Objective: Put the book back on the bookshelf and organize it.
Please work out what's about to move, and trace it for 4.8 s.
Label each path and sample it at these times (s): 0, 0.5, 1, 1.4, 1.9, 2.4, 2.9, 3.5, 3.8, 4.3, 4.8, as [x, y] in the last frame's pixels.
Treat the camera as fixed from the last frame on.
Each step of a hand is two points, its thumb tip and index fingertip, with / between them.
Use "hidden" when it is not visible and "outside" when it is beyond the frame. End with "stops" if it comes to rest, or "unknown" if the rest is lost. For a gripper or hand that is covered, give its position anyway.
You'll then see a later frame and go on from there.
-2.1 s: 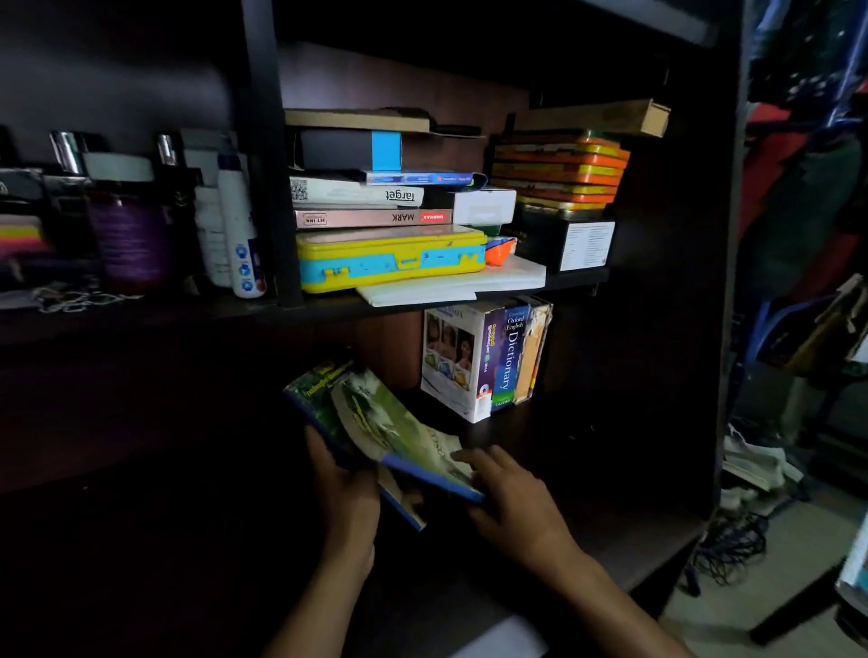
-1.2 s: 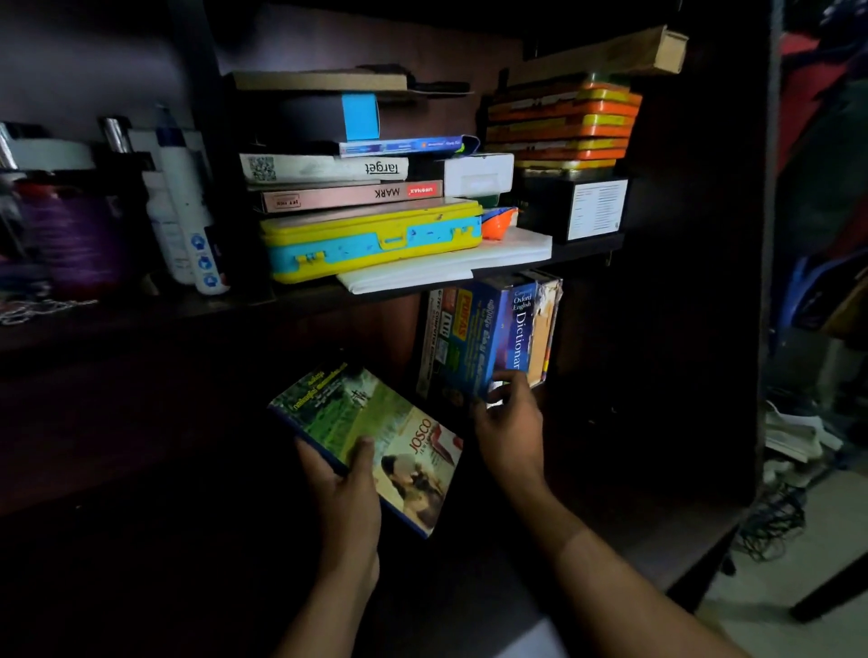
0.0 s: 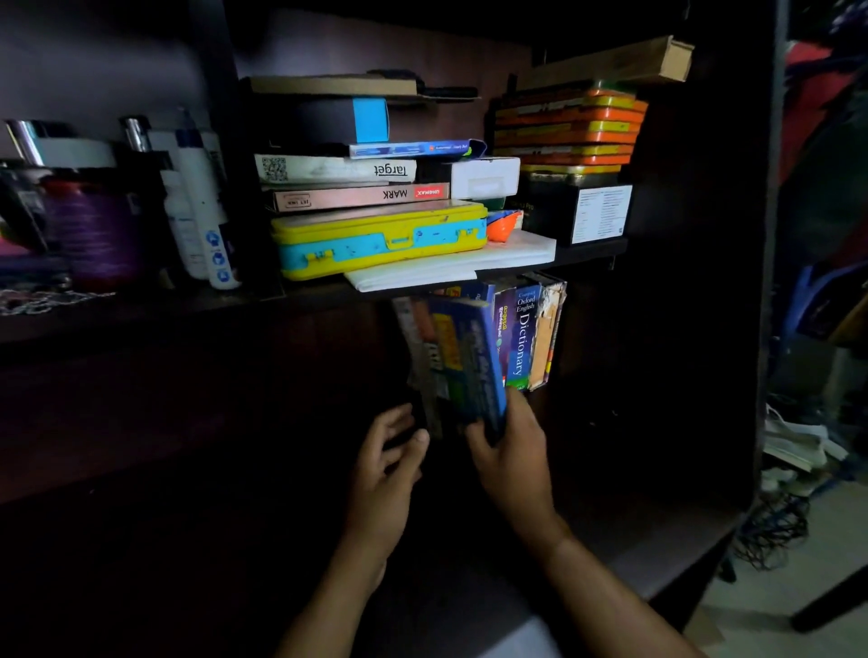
green and blue paperback: [454, 364] [482, 359] [449, 353] [448, 344] [460, 346] [440, 361] stops
left hand: [423, 429]/[416, 407] [444, 457]/[446, 441] [451, 463]/[450, 445] [450, 465]/[451, 448] [453, 467]/[454, 450] [439, 457]/[437, 439] [447, 469]/[447, 442] outside outside outside unknown
right hand: [472, 422]/[481, 397] [474, 412]/[493, 396] [464, 438]/[460, 421] [455, 449]/[445, 392] [463, 446]/[460, 404] [460, 441]/[465, 403] [485, 503]/[485, 457] outside outside outside unknown

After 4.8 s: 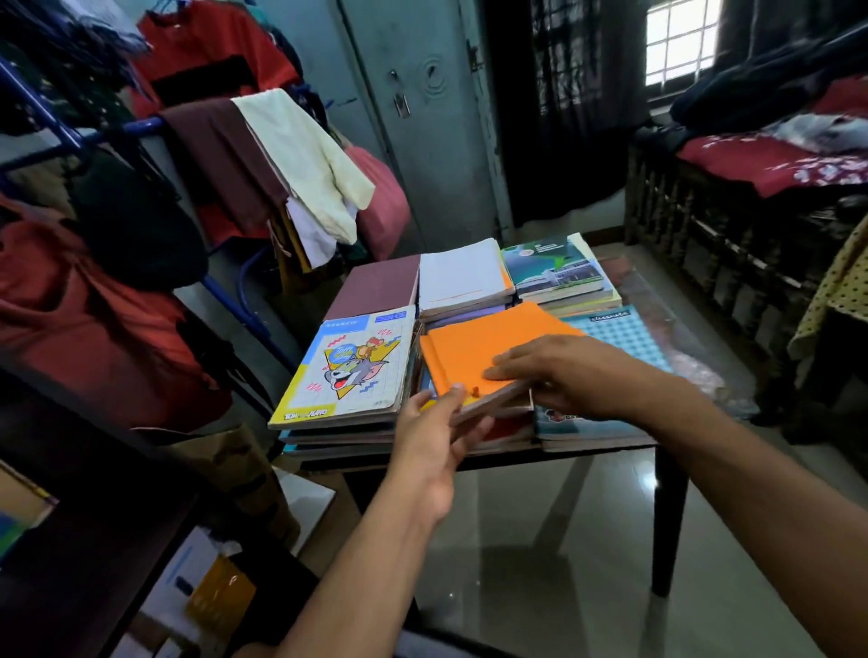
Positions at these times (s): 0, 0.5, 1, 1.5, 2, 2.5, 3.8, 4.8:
large orange notebook: [495, 350] [617, 364] [643, 366] [643, 366] [643, 366] [643, 366] hidden hidden
blue notebook with yellow edges: hidden [469, 369] [466, 365] [473, 364] [474, 355] [460, 335] outside outside
left hand: [465, 386]/[449, 386] [564, 415]/[565, 405] [481, 409]/[438, 379] [487, 395]/[437, 372] [452, 359]/[441, 363] [426, 347]/[430, 329] outside outside
right hand: [533, 394]/[484, 372] [644, 435]/[590, 393] [485, 422]/[480, 369] [493, 415]/[478, 374] [496, 412]/[481, 364] [488, 407]/[474, 348] [28, 650]/[61, 622] outside/[33, 616]

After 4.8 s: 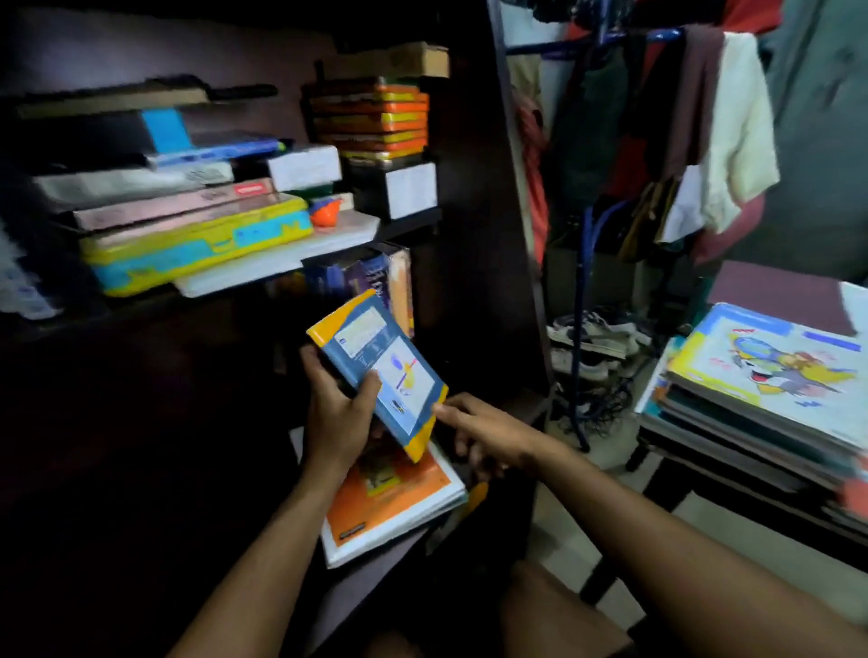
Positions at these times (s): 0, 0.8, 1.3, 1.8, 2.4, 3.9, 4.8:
green and blue paperback: [335, 324] [335, 324] [335, 324] [318, 326] [290, 345] [305, 336] [301, 337]
green and blue paperback: [319, 282] [319, 282] [319, 282] [291, 327] [270, 346] [278, 334] [273, 339]
thick purple book: [355, 278] [355, 278] [355, 278] [336, 322] [312, 334] stops
blue notebook with yellow edges: [380, 372] [425, 336] [403, 319] [370, 324] [366, 315] [355, 326] [370, 312]
left hand: [375, 373]/[337, 347] [315, 374]/[298, 348] [306, 376]/[273, 353] [326, 363]/[270, 330] [311, 368]/[253, 335] [308, 360]/[259, 330] [317, 366]/[253, 334]
right hand: [436, 407]/[441, 419] [436, 364]/[433, 349] [418, 356]/[425, 317] [402, 374]/[388, 324] [403, 366]/[397, 309] [360, 358]/[353, 363] [373, 348]/[377, 329]

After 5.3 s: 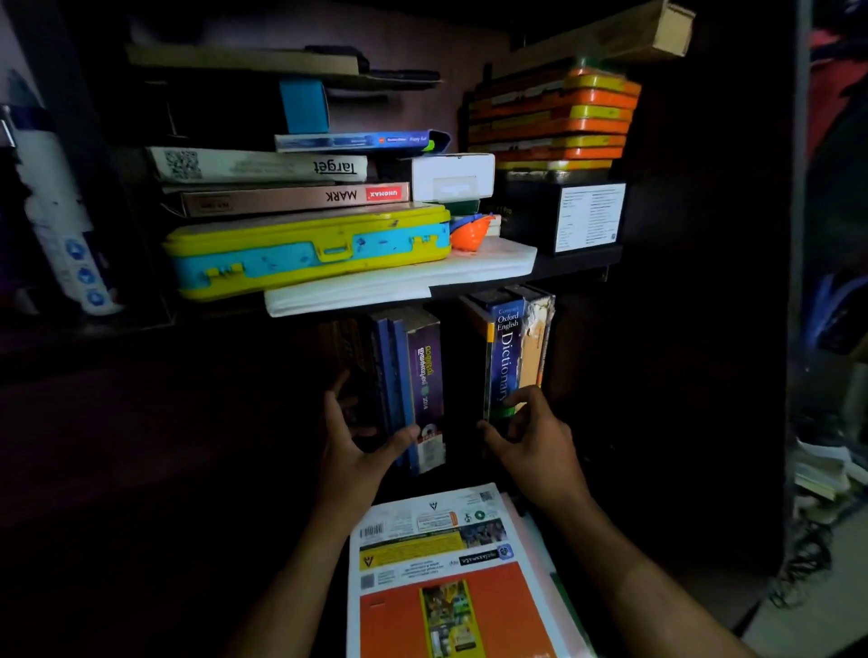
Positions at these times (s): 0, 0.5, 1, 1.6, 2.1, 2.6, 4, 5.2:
green and blue paperback: [401, 387] [401, 386] [339, 419] [355, 399] [407, 385] [406, 380] [454, 384] [425, 388]
green and blue paperback: [370, 383] [369, 384] [314, 423] [333, 399] [388, 384] [368, 381] [410, 395] [400, 389]
thick purple book: [426, 389] [428, 391] [415, 383] [415, 383] [442, 374] [475, 380] [475, 380] [451, 391]
blue notebook with yellow edges: [479, 360] [493, 361] [511, 382] stops
orange and white notebook: [448, 586] [448, 586] [460, 584] [493, 554] [496, 557] [524, 547] [525, 408] [505, 382]
left hand: [423, 429]/[350, 370] [426, 426]/[350, 370] [372, 431]/[291, 404] [394, 410]/[316, 356] [428, 433]/[357, 364] [414, 428]/[344, 368] [506, 465]/[524, 441] [427, 430]/[378, 374]
right hand: [481, 425]/[505, 408] [491, 413]/[497, 421] [486, 503]/[510, 484] [526, 468]/[528, 455] [530, 465]/[529, 451] [553, 458]/[535, 440] [497, 498]/[524, 412] [515, 425]/[509, 396]

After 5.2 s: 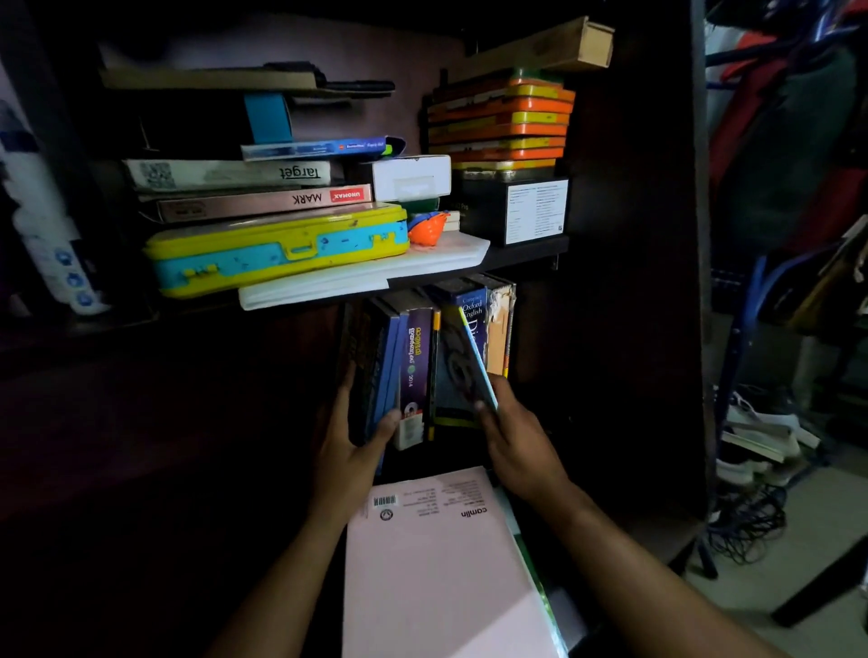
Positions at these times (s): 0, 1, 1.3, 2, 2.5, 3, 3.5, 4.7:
green and blue paperback: [395, 373] [405, 362] [406, 361] [406, 368] [416, 358] [416, 358] [416, 358] [403, 368]
green and blue paperback: [369, 373] [376, 361] [381, 359] [376, 366] [379, 356] [379, 356] [379, 356] [373, 366]
thick purple book: [415, 373] [422, 364] [425, 363] [425, 368] [438, 343] [438, 343] [438, 343] [423, 368]
blue notebook with yellow edges: [434, 373] [445, 348] [458, 334] [455, 359] stops
orange and white notebook: [465, 364] [456, 345] [468, 336] [462, 361] stops
pale pink notebook: [441, 570] [441, 570] [441, 570] [444, 574] [470, 517] [489, 440] [439, 463] [491, 378]
left hand: [398, 412]/[352, 362] [399, 404]/[345, 361] [400, 404]/[346, 361] [407, 411]/[342, 366] [398, 408]/[377, 417] [442, 444]/[438, 415] [416, 410]/[416, 397] [406, 422]/[349, 362]
right hand: [478, 403]/[473, 377] [435, 398]/[439, 382] [454, 394]/[460, 372] [443, 468]/[454, 448] [497, 422]/[500, 432] [556, 388]/[556, 407] [466, 445]/[498, 362] [518, 407]/[510, 366]

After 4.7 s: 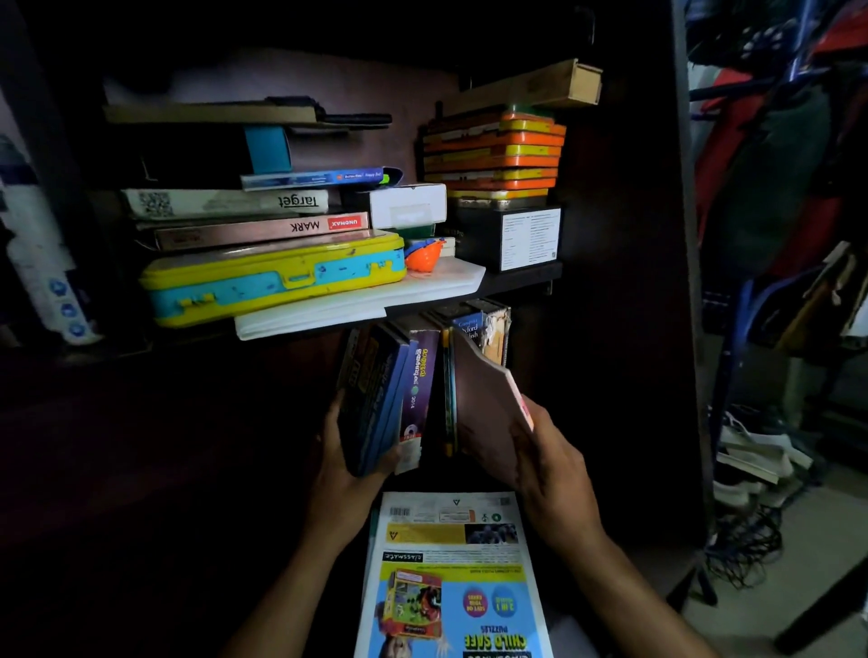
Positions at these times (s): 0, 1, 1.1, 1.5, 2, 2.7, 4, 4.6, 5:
green and blue paperback: [399, 393] [406, 394] [407, 394] [406, 400] [421, 355] [421, 355] [409, 396] stops
thick purple book: [419, 393] [424, 393] [424, 393] [423, 398] [435, 345] [435, 345] [425, 395] stops
pale pink notebook: [488, 404] [466, 372] [465, 372] [461, 384] stops
light blue Classmate notebook: [452, 583] [452, 583] [452, 583] [451, 608] [473, 444] [504, 372] [506, 398] [474, 385] [468, 392]
left hand: [402, 449]/[344, 387] [393, 443]/[340, 391] [394, 444]/[340, 390] [384, 434]/[336, 393] [426, 444]/[400, 422] [396, 429]/[341, 371] [401, 452]/[342, 395] [394, 449]/[341, 395] [395, 450]/[334, 396]
right hand: [515, 433]/[507, 392] [476, 423]/[464, 380] [478, 425]/[465, 380] [448, 514]/[471, 498] [529, 428]/[522, 420] [557, 435]/[562, 428] [534, 448]/[531, 400] [458, 424]/[464, 396] [467, 429]/[470, 413]

